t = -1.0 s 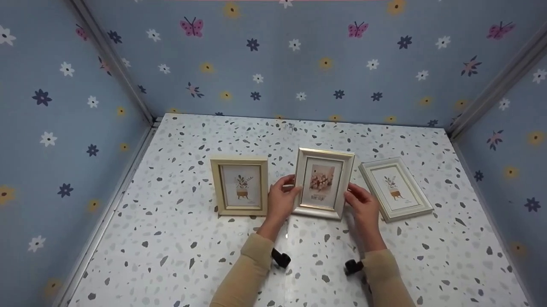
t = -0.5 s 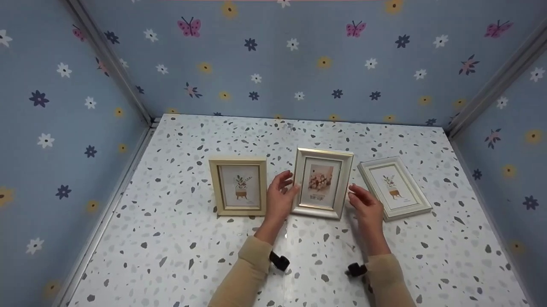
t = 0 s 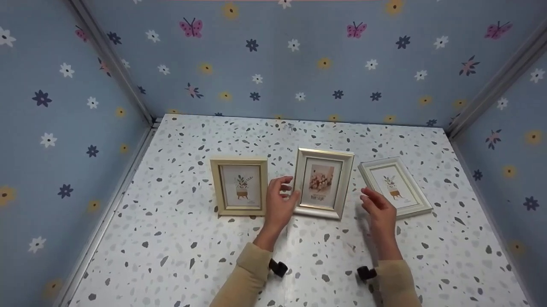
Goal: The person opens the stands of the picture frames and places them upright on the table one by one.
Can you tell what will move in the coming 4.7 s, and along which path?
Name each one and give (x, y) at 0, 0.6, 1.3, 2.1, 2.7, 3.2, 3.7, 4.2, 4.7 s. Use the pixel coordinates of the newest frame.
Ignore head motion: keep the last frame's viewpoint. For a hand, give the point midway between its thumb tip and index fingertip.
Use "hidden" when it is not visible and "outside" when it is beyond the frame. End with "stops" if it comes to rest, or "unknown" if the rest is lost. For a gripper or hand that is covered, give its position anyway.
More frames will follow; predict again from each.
white picture frame with potted plant print: (395, 188) (395, 188) (395, 188) (395, 188) (393, 188) (399, 183) (405, 183) (406, 182) (410, 187)
left hand: (290, 181) (339, 208) (365, 198) (368, 187) (376, 188) (376, 184) (378, 185) (370, 184) (370, 186)
right hand: (357, 189) (380, 194) (409, 193) (417, 180) (412, 180) (422, 180) (421, 184) (422, 184) (423, 190)

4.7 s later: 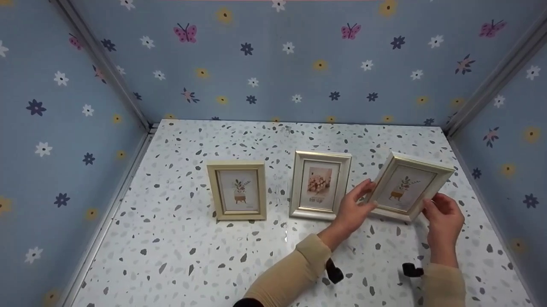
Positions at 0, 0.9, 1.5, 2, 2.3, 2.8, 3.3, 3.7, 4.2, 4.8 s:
white picture frame with potted plant print: (409, 188) (407, 200) (409, 212) (413, 218) (417, 222) (418, 226) (417, 224) (415, 214) (411, 202) (408, 199)
left hand: (368, 187) (372, 195) (372, 210) (372, 215) (370, 212) (369, 212) (368, 204) (371, 200) (371, 188) (372, 185)
right hand: (422, 190) (418, 193) (416, 194) (415, 197) (414, 203) (417, 206) (423, 206) (427, 207) (427, 202) (422, 199)

